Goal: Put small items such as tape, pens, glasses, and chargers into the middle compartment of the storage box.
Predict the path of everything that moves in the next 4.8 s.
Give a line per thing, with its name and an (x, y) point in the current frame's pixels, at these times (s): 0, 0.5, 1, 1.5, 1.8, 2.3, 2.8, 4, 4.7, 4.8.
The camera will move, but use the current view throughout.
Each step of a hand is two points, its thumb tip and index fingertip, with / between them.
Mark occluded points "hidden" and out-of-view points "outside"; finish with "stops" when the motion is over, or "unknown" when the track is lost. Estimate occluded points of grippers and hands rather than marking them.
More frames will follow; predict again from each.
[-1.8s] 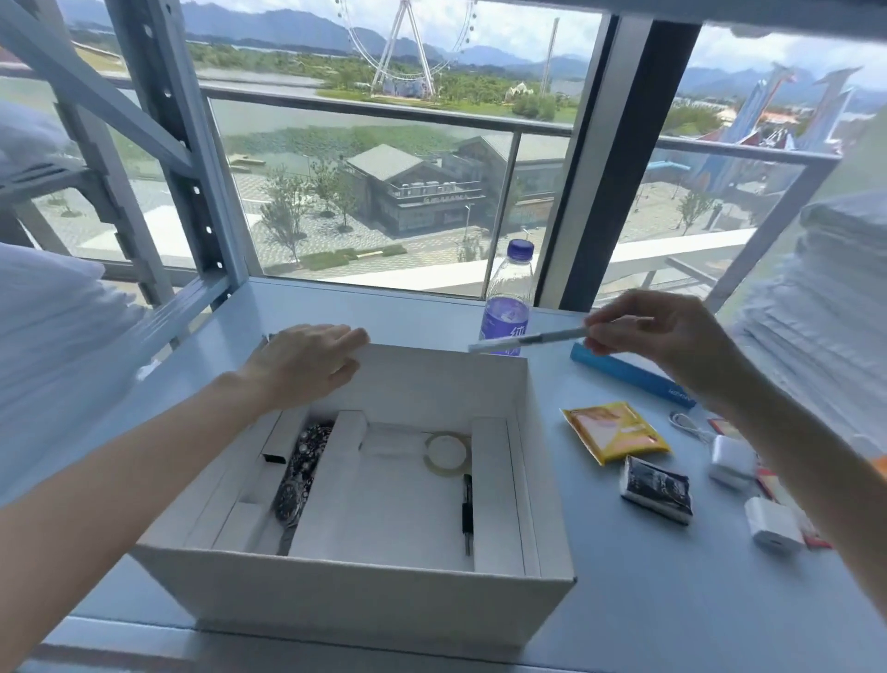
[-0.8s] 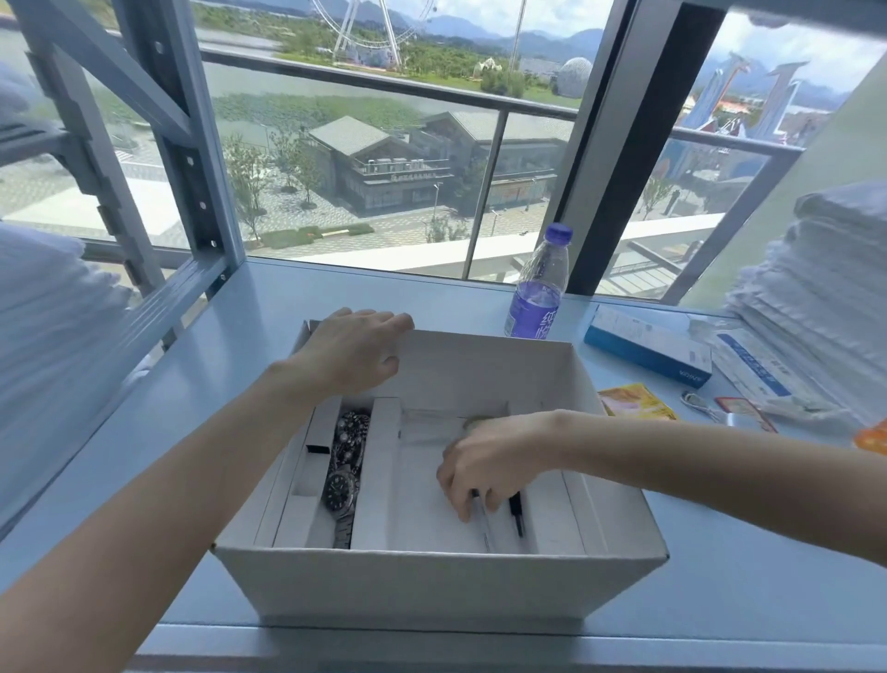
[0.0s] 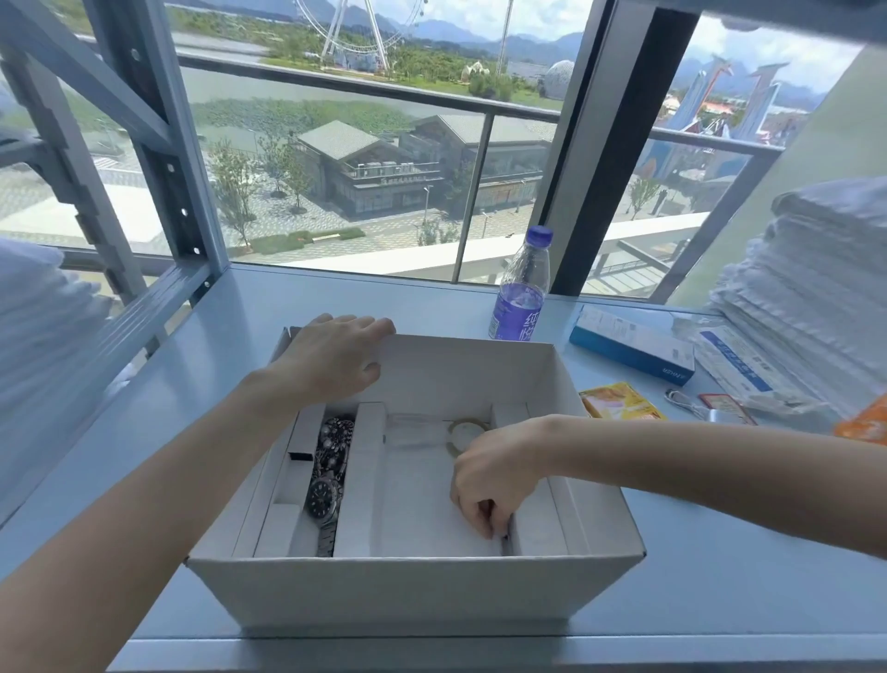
coiled white cable: (683, 401) (683, 401) (683, 401) (676, 395) (661, 355) (410, 428) (400, 415) (413, 417) stops
black tissue pack: (668, 467) (668, 467) (668, 467) (668, 467) (668, 467) hidden hidden (664, 440) (421, 473) (412, 473)
left hand: (379, 353)/(392, 324) (393, 381)/(408, 327) (367, 391)/(386, 335) (376, 390)/(407, 334) (385, 372)/(419, 329) (361, 347)/(401, 317) (356, 346)/(399, 318) (352, 370)/(382, 327) (354, 355)/(392, 313) (353, 353)/(392, 311)
right hand: (493, 523)/(480, 525) (588, 413)/(568, 389) (766, 462)/(754, 444) (679, 393)/(678, 388) (662, 359)/(667, 354) (426, 422)/(413, 411) (431, 420)/(421, 419) (668, 465)/(665, 431) (442, 494)/(431, 444) (436, 496)/(421, 447)

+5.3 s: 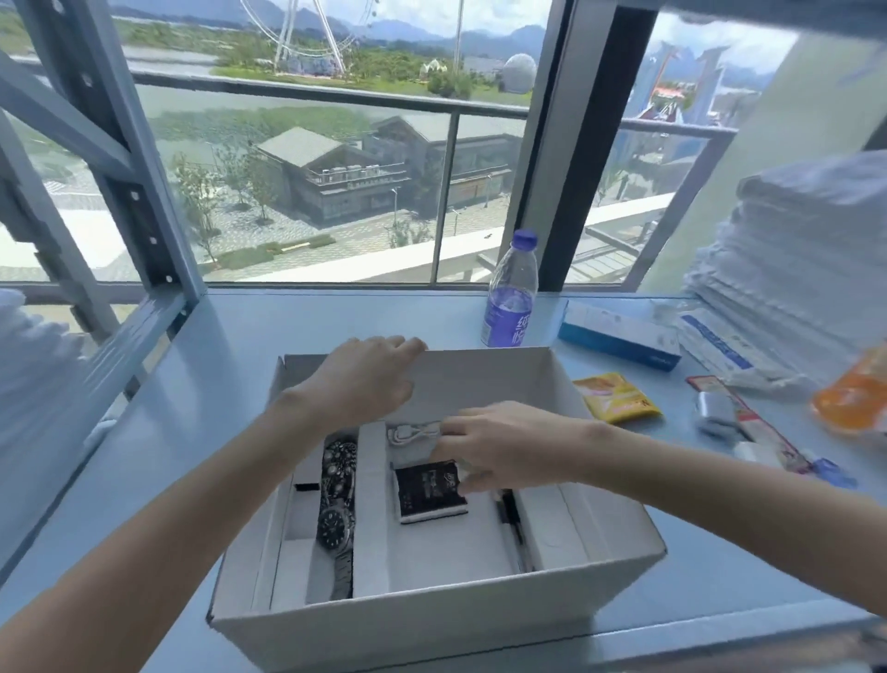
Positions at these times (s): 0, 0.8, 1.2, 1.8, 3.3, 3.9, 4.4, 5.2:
white earbuds case: (717, 411) (715, 412) (705, 382) (489, 427) (474, 432) stops
white charger plug: (757, 457) (757, 457) (757, 457) (757, 457) (757, 457) (756, 463) (630, 375) (472, 487)
left hand: (410, 371)/(425, 335) (526, 352)/(509, 352) (510, 348)/(503, 347) (359, 357)/(353, 356) (492, 358)/(484, 352) (540, 349)/(549, 349) (425, 359)/(420, 355) (373, 355)/(369, 357)
right hand: (454, 477)/(436, 448) (713, 424)/(695, 398) (703, 404)/(687, 367) (490, 456)/(451, 404) (694, 387)/(682, 374) (753, 477)/(728, 440) (624, 402)/(604, 352) (480, 508)/(453, 465)

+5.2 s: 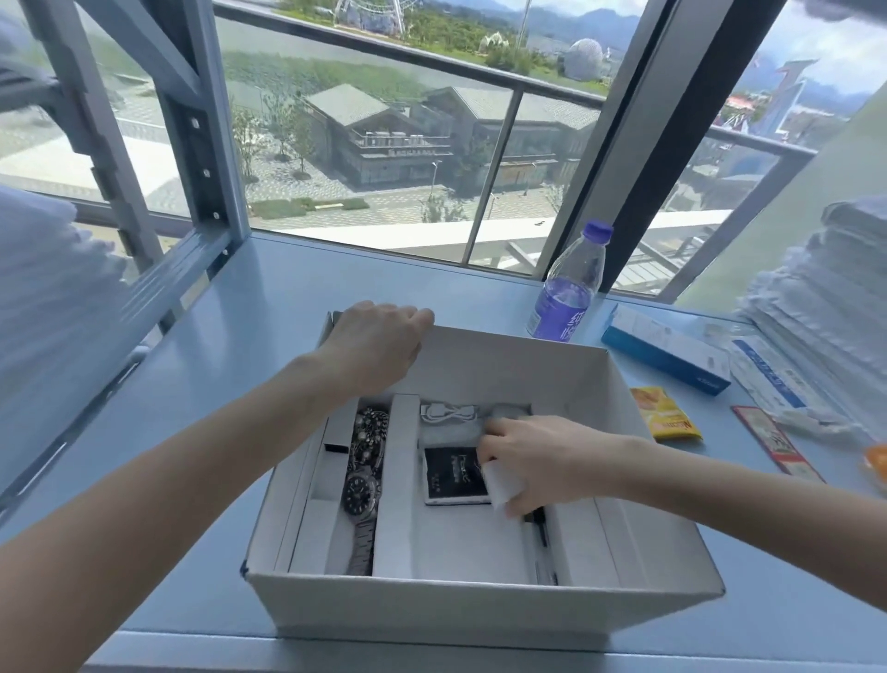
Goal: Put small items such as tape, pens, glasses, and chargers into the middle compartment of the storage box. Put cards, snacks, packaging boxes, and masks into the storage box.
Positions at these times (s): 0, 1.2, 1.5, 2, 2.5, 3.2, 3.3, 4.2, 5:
blue correction tape: (885, 540) (885, 540) (885, 540) (885, 540) (885, 540) (885, 540) (885, 540) (819, 456) (475, 498)
left hand: (422, 327)/(417, 328) (420, 327)/(421, 322) (420, 326)/(419, 323) (420, 328)/(419, 326) (419, 329)/(419, 329) (462, 344)/(457, 330) (483, 348)/(481, 330) (512, 354)/(507, 329) (423, 332)/(423, 320)
right hand: (509, 503)/(485, 454) (533, 490)/(479, 467) (518, 495)/(481, 466) (521, 510)/(489, 461) (518, 494)/(488, 455) (710, 449)/(701, 413) (747, 480)/(734, 444) (810, 459)/(784, 425) (458, 515)/(471, 471)

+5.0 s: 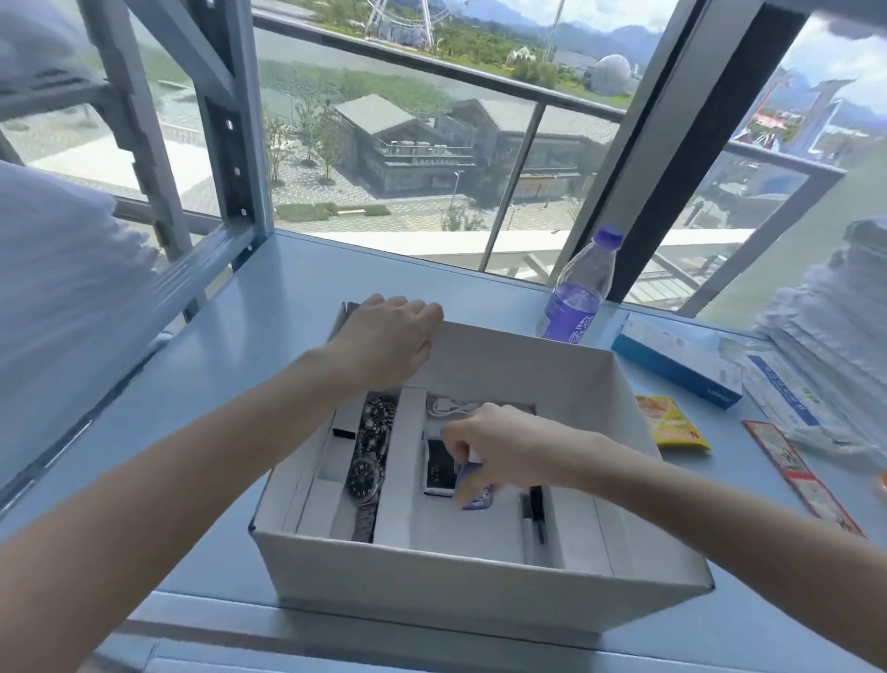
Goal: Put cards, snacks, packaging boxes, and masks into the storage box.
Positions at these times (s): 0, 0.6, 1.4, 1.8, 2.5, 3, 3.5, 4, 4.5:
blue correction tape: (474, 488) (360, 516) (351, 522) stops
red-edged sachet strip: (800, 476) (800, 476) (800, 476) (800, 476) (771, 477) (638, 416) (584, 484) (595, 489) (591, 492)
left hand: (432, 326)/(433, 315) (424, 330)/(433, 313) (475, 338)/(451, 337) (455, 337)/(438, 337) (469, 336)/(445, 335) (466, 339)/(454, 339) (474, 335)/(462, 336) (477, 337)/(463, 332) (478, 336)/(467, 328)
right hand: (457, 504)/(472, 462) (370, 502)/(393, 489) (667, 444)/(663, 421) (748, 472)/(746, 439) (764, 468)/(756, 459) (614, 403)/(610, 366) (598, 453)/(568, 436) (604, 543)/(581, 476) (594, 480)/(570, 477)

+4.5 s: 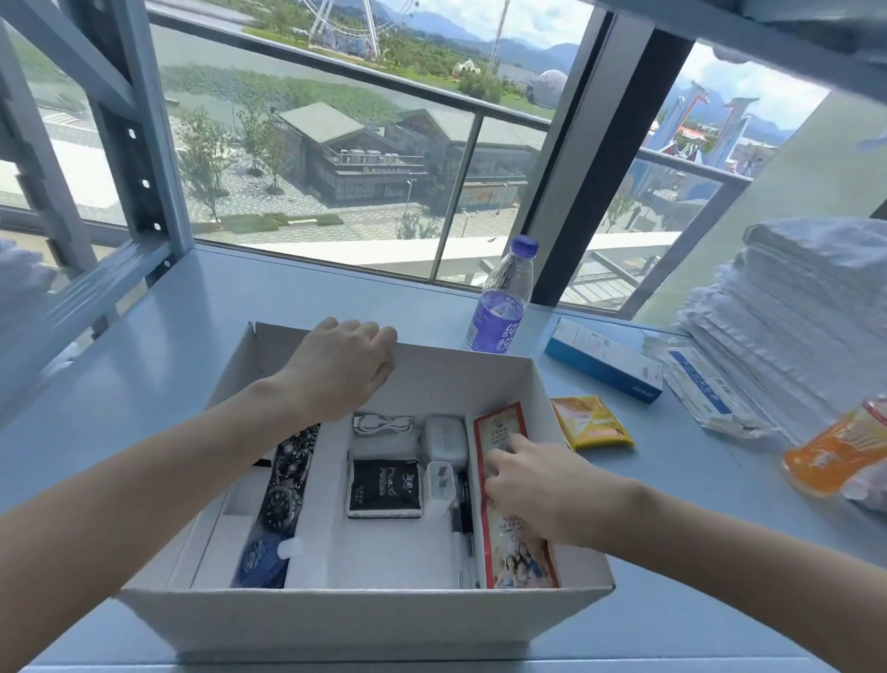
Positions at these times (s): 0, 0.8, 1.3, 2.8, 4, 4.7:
red-edged sachet strip: (511, 501) (512, 509) (512, 500) (496, 511) (499, 498) (499, 498)
yellow snack packet: (590, 422) (590, 422) (590, 422) (590, 422) (576, 423) (439, 431)
left hand: (398, 350)/(388, 342) (397, 347)/(390, 335) (398, 349)/(389, 339) (396, 350)/(388, 340) (355, 343)/(340, 340) (304, 335)/(279, 347)
right hand: (516, 488)/(495, 486) (520, 528)/(473, 506) (529, 515)/(487, 477) (472, 540)/(458, 531) (588, 454)/(576, 419) (453, 485)/(427, 399)

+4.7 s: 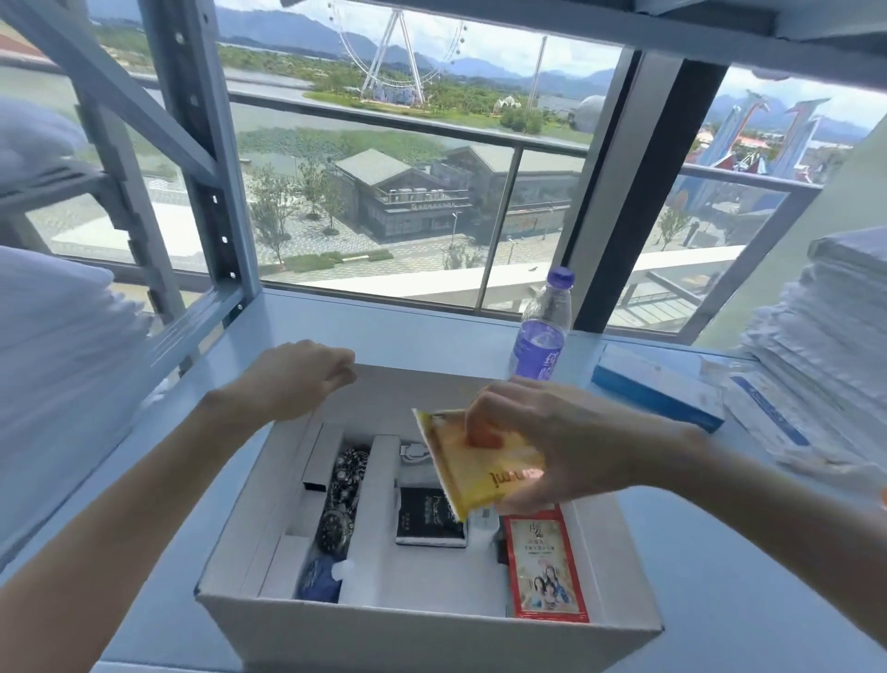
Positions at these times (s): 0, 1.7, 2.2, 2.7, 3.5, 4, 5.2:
yellow snack packet: (478, 459) (360, 464) stops
blue and white Anker box: (658, 387) (658, 387) (662, 389) (643, 412) (659, 483) (651, 482) (474, 446)
left hand: (354, 368)/(332, 379) (472, 380)/(449, 385) (467, 376)/(450, 372) (480, 374)/(467, 365) (477, 379)/(455, 389) (463, 379)/(451, 383) (362, 367)/(338, 383)
right hand: (491, 512)/(465, 427) (700, 453)/(691, 420) (712, 431)/(710, 397) (657, 446)/(668, 420) (683, 449)/(671, 447) (640, 501)/(635, 436) (476, 491)/(439, 410)

